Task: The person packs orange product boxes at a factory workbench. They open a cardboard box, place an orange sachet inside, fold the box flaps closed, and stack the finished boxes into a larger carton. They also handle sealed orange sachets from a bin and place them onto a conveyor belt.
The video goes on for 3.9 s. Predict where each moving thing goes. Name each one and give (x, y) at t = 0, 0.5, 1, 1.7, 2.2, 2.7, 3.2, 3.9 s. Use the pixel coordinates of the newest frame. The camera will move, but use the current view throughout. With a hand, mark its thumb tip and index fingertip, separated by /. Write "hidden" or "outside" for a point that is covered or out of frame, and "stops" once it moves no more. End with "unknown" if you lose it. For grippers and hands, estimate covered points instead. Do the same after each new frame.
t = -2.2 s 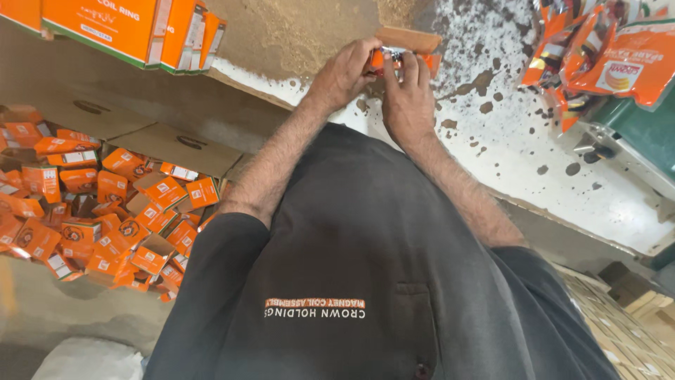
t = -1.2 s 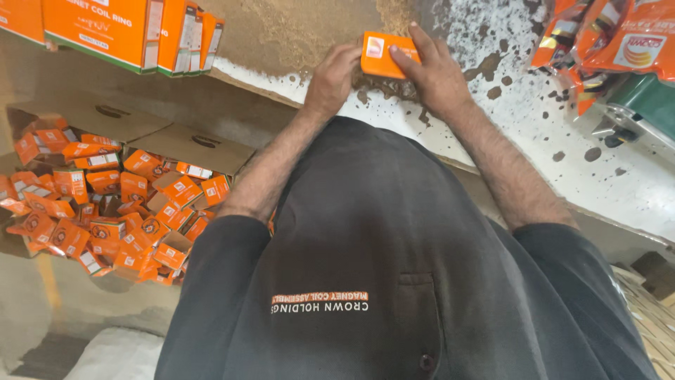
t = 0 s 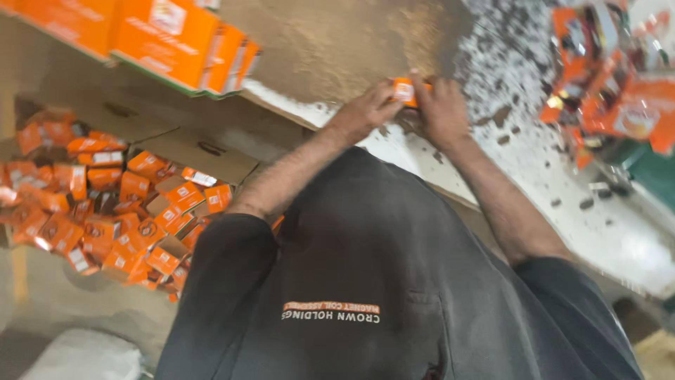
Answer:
orange product box: (407, 93) outside outside outside outside outside hidden hidden
orange product box: hidden hidden outside (402, 70) (342, 114) (381, 79) (400, 81) (407, 85)
orange plastic sachet: hidden hidden hidden hidden hidden (519, 119) (527, 122) (405, 89)
orange plastic sachet: hidden hidden hidden hidden (564, 91) (491, 115) stops
orange plastic sachet: (641, 114) (641, 114) (641, 114) (641, 114) (611, 127) (535, 150) (532, 149) (528, 146)
left hand: (387, 111)/(399, 95) (293, 145)/(288, 129) (338, 83)/(347, 49) (395, 100)/(366, 42) (326, 115)/(310, 79) (366, 104)/(352, 64) (378, 101)/(382, 63) (388, 105)/(391, 77)
right hand: (409, 109)/(420, 67) outside outside (386, 130)/(436, 85) (550, 79)/(614, 67) (490, 123)/(537, 115) (510, 138)/(510, 102) (419, 93)/(421, 80)

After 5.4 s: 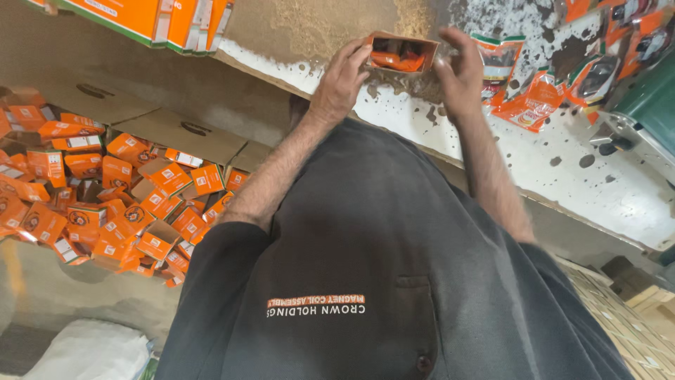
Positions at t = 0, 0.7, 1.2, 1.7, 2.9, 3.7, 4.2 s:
orange product box: (401, 55) (389, 61) (390, 58) (383, 59) outside outside hidden
orange product box: hidden hidden hidden hidden outside (361, 55) (413, 37)
orange plastic sachet: (498, 68) (498, 68) (498, 68) (498, 68) hidden (514, 66) (421, 28)
left hand: (368, 74)/(366, 43) (373, 74)/(376, 31) (378, 71)/(384, 38) (362, 79)/(369, 72) (290, 108)/(293, 98) (354, 82)/(340, 25) (384, 63)/(381, 21)
right hand: (432, 65)/(437, 35) (394, 89)/(396, 48) (391, 75)/(400, 33) (393, 75)/(394, 38) outside (491, 67)/(516, 48) (433, 52)/(429, 23)

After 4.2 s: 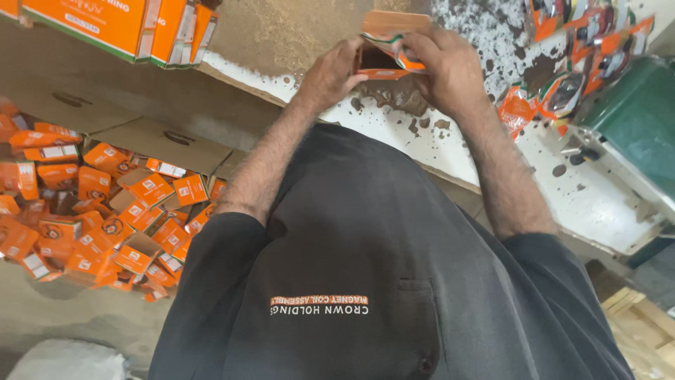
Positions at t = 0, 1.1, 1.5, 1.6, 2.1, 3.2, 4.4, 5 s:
orange product box: (392, 55) (391, 51) (384, 56) (384, 54) (378, 69) (367, 63) outside outside
orange product box: hidden hidden hidden hidden hidden hidden outside (319, 89)
orange plastic sachet: (399, 51) (388, 60) (379, 64) (379, 62) hidden hidden hidden hidden
left hand: (365, 78)/(362, 40) (360, 78)/(369, 38) (356, 81)/(360, 50) (356, 76)/(360, 48) (339, 61)/(338, 35) (349, 90)/(359, 75) (274, 109)/(276, 98) (303, 84)/(289, 37)
right hand: (411, 70)/(407, 43) (365, 106)/(375, 72) (403, 65)/(406, 39) (392, 62)/(392, 34) (385, 99)/(382, 60) (374, 82)/(374, 46) outside (465, 90)/(516, 90)

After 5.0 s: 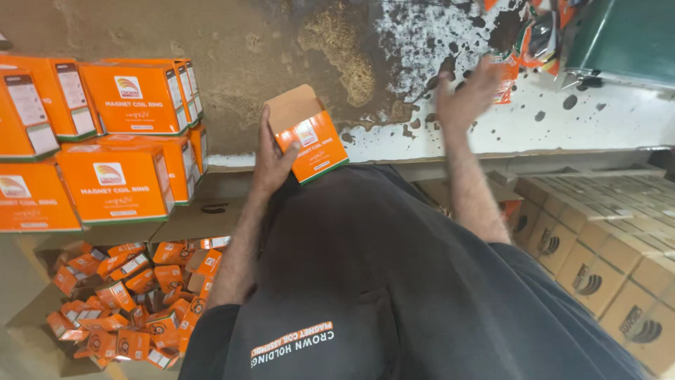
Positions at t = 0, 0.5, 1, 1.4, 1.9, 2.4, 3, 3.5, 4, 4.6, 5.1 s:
orange product box: (309, 138) (332, 81) (343, 83) (343, 101) (356, 88) (354, 98) (349, 103) (344, 99) (342, 110) (321, 53) (113, 90)
orange plastic sachet: (502, 80) (482, 86) (347, 99) (341, 101) (344, 87) (352, 96) hidden hidden hidden hidden hidden
left hand: (294, 142)/(266, 108) (325, 101)/(301, 74) (332, 98)/(319, 71) (336, 103)/(327, 86) (337, 106)/(328, 87) (334, 117)/(318, 95) (325, 110)/(326, 94) (333, 105)/(331, 73) (332, 118)/(331, 108) (308, 131)/(287, 111) (269, 180)/(256, 171)
right hand: (439, 74)/(487, 54) (496, 81)/(476, 57) (356, 91)/(340, 85) (357, 93)/(347, 90) (351, 114)/(332, 90) (380, 87)/(372, 66) (372, 111)/(351, 96) (352, 107)/(348, 68) (355, 117)/(347, 79) (337, 32)/outside outside

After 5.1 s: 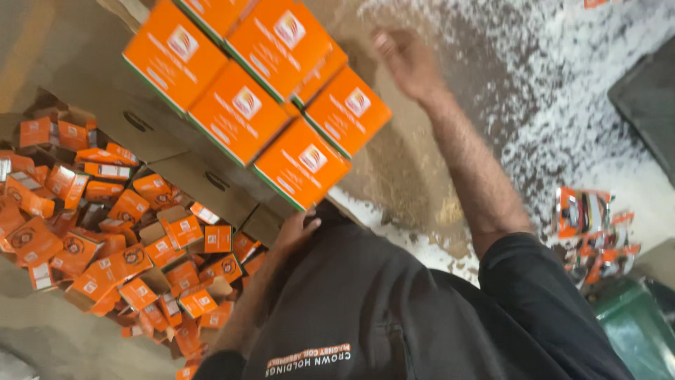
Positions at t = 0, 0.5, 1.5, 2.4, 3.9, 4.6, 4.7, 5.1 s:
orange product box: hidden outside (400, 225) (437, 238) (447, 241) (442, 242) (441, 241) (440, 230)
orange plastic sachet: (582, 211) (582, 211) (537, 214) (434, 205) (428, 216) hidden hidden hidden
left hand: (321, 220)/(313, 204) (323, 221)/(323, 203) (378, 226)/(369, 189) (416, 225)/(428, 207) (411, 227)/(417, 210) (410, 220)/(419, 201) (414, 227)/(429, 202) (423, 229)/(434, 204)
right hand: (368, 36)/(379, 13) outside (563, 221)/(557, 201) (434, 232)/(439, 220) (466, 232)/(470, 220) (433, 247)/(439, 225) (427, 244)/(441, 221) (426, 228)/(442, 203)

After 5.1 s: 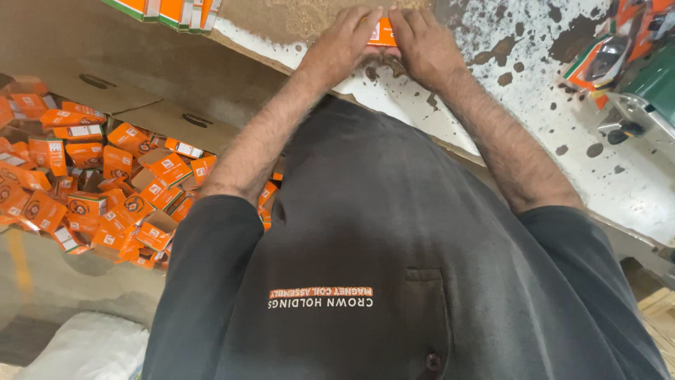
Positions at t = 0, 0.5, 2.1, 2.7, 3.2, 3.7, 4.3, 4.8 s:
orange product box: (383, 32) (375, 39) outside outside outside outside hidden hidden
orange product box: hidden hidden hidden (350, 57) (345, 60) outside (384, 9) (392, 8)
orange plastic sachet: (598, 62) (598, 62) (598, 62) (598, 62) (598, 62) (542, 44) outside (377, 15)
left hand: (379, 56)/(379, 10) (367, 60)/(369, 45) (266, 119)/(269, 115) (333, 24)/(345, 10) (332, 70)/(309, 11) (352, 28)/outside (365, 33)/outside (370, 34)/(362, 3)

